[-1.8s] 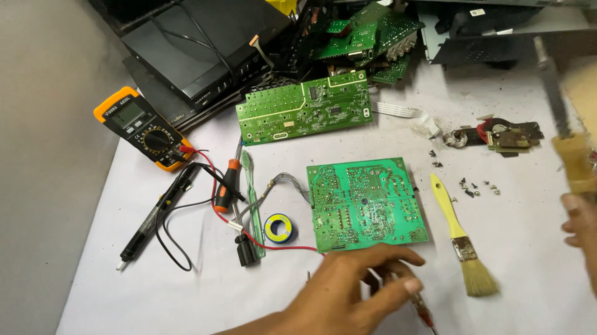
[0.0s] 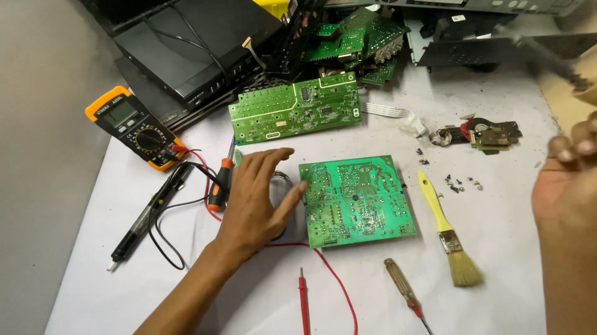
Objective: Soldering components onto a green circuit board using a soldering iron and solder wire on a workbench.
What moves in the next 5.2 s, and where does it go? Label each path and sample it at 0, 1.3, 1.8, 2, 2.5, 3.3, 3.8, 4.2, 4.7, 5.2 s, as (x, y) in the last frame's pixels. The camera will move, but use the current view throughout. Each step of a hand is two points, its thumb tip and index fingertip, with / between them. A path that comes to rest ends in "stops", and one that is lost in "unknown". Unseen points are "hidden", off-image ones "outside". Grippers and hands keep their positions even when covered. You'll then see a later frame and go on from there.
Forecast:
soldering iron with wooden handle: (586, 90) (470, 197) (463, 200) (461, 196) (466, 188) (464, 180) (430, 177) (410, 197) (413, 194) (423, 204)
blue solder wire spool: (277, 228) (277, 228) (277, 228) (277, 228) (277, 228) (264, 183) (323, 218) (345, 237) (347, 239) (352, 248)
left hand: (307, 188)/(296, 154) (319, 261)/(304, 160) (318, 260)/(304, 160) (317, 250)/(305, 158) (263, 223)/(266, 197) (271, 198)/(263, 172) (324, 226)/(328, 210) (344, 244)/(349, 229) (341, 245)/(355, 222) (339, 264)/(356, 227)
right hand: outside/(592, 115) (504, 201)/(495, 198) (497, 202)/(486, 198) (497, 198)/(475, 215) (501, 199)/(477, 224) (501, 191)/(486, 187) (411, 227)/(429, 211) (390, 248)/(408, 230) (389, 246)/(411, 226) (399, 256)/(423, 243)

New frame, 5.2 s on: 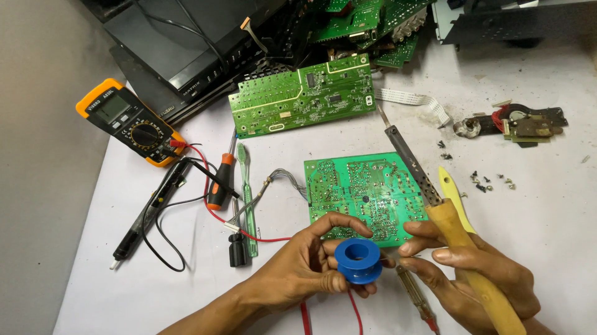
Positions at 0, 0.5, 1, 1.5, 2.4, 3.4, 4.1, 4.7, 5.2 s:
soldering iron with wooden handle: (442, 214) (440, 208) (434, 202) (435, 213) (425, 212) (453, 216) (482, 198) (501, 185) (485, 190)
blue solder wire spool: (358, 260) (358, 261) (361, 257) (362, 245) (366, 253) (328, 232) (273, 177) (283, 183) (284, 186)
left hand: (341, 286)/(364, 236) (344, 295)/(369, 243) (346, 261)/(375, 233) (353, 255)/(368, 222) (353, 255)/(368, 245) (330, 248)/(333, 232) (277, 187)/(270, 180) (286, 195)/(282, 183) (296, 198)/(284, 187)
right hand: (411, 271)/(440, 261) (404, 265)/(434, 250) (406, 254)/(432, 238) (403, 267)/(429, 254) (399, 263)/(417, 250) (424, 275)/(448, 258) unknown

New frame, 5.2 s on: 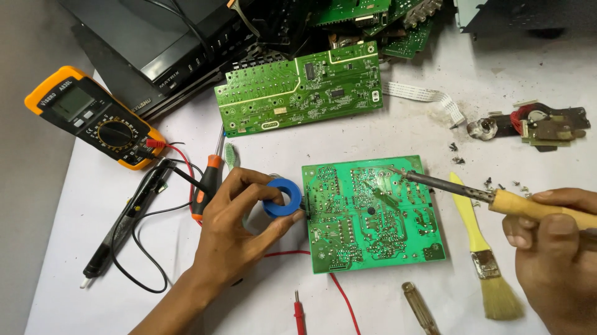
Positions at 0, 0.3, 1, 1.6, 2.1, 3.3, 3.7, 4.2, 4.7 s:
soldering iron with wooden handle: (504, 202) (500, 204) (494, 203) (496, 213) (467, 231) (447, 247) (444, 248) (443, 248) (451, 248)
blue solder wire spool: (282, 198) (276, 202) (280, 218) (272, 212) (272, 215) (275, 219) stops
left hand: (295, 212)/(282, 200) (300, 216)/(276, 205) (309, 229)/(310, 211) (301, 218)/(301, 209) (306, 220)/(304, 213) stops
right hand: (556, 220)/(541, 218) (553, 207)/(534, 211) (544, 208)/(529, 207) (562, 234)/(534, 213) (508, 237)/(502, 229) (476, 258)/(479, 247) (475, 262)/(483, 249) (475, 265)/(483, 250) (484, 261)/(485, 249)

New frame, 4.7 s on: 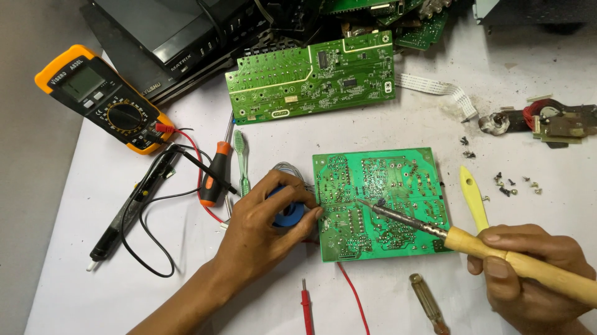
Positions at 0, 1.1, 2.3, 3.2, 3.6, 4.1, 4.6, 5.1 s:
soldering iron with wooden handle: (459, 240) outside outside (556, 164) (534, 180) (535, 172) (526, 161) (521, 162)
blue solder wire spool: (285, 207) (285, 214) (286, 214) (289, 214) (290, 220) (301, 231) (304, 232) (297, 222)
left hand: (318, 210)/(313, 205) (317, 211)/(309, 207) (317, 210)/(308, 206) (321, 212)/(312, 207) (323, 221)/(318, 213) (334, 223)/(326, 223) (336, 225)/(329, 227) (331, 218)/(325, 219)
right hand: (493, 253)/(493, 241) outside outside outside/(589, 166) (590, 171)/(567, 179) (591, 170)/(567, 171) (581, 166)/(554, 161) (577, 165)/(551, 162)

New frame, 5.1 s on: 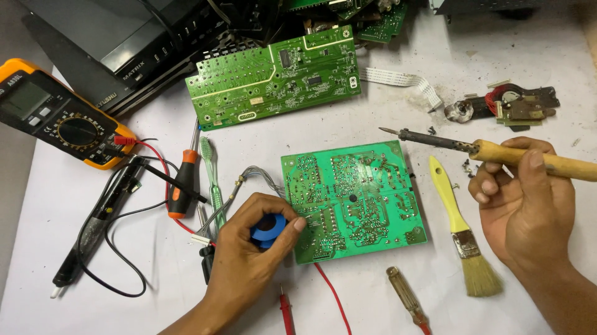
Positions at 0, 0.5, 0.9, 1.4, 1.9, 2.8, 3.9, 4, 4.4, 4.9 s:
soldering iron with wooden handle: (484, 151) (488, 153) (484, 168) (480, 187) (492, 185) (490, 196) (458, 231) stops
blue solder wire spool: (267, 229) (252, 221) (260, 227) (278, 241) (278, 242) (287, 230) (288, 234) stops
square green circuit board with grey wires: (354, 201) (333, 202) stops
left hand: (301, 221)/(296, 223) (284, 210)/(277, 215) (293, 214)/(283, 213) (311, 232)/(303, 229) (312, 231)/(303, 229) (319, 217)/(310, 219) (322, 225)/(313, 226) stops
right hand: (534, 150)/(512, 148) (540, 152)/(516, 153) (538, 160)/(515, 165) (528, 183)/(516, 181) (540, 179)/(523, 179) (542, 189)/(525, 194) (499, 231)/(489, 226) (498, 233)/(489, 227) stops

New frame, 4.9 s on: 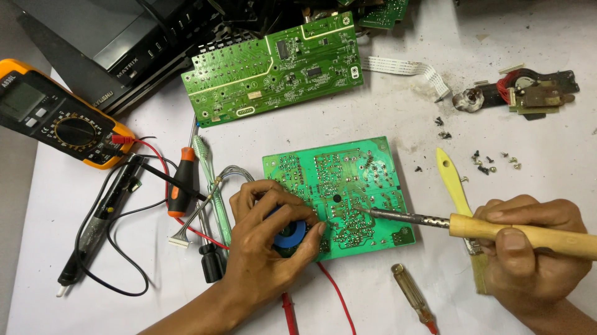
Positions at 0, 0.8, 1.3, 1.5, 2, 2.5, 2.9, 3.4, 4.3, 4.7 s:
soldering iron with wooden handle: (463, 226) (461, 227) (465, 227) (471, 224) (464, 226) (463, 226) (493, 217) (570, 154) (512, 111) (455, 65)
blue solder wire spool: (288, 233) (285, 232) (281, 233) (280, 233) (280, 233) (280, 233) (278, 233) (275, 240) stops
yellow paintbrush: (465, 211) (465, 211) (465, 211) (465, 211) (465, 211) (465, 211) (465, 211) (465, 211) (471, 189) (433, 144)
left hand: (324, 222)/(314, 223) (320, 221)/(311, 222) (315, 219)/(305, 220) (315, 218)/(305, 219) (314, 218)/(305, 219) (315, 218)/(305, 219) (315, 218)/(304, 218) (312, 221)/(302, 222) (314, 227)/(303, 228) (313, 227)/(302, 229)
right hand: (507, 227)/(503, 220) (505, 230)/(503, 221) (509, 228)/(498, 220) (516, 228)/(505, 221) (508, 228)/(505, 220) (507, 228)/(505, 221) (550, 223)/(531, 217) (523, 201)/(513, 192) (462, 183)/(477, 151) (424, 139)/(432, 109)

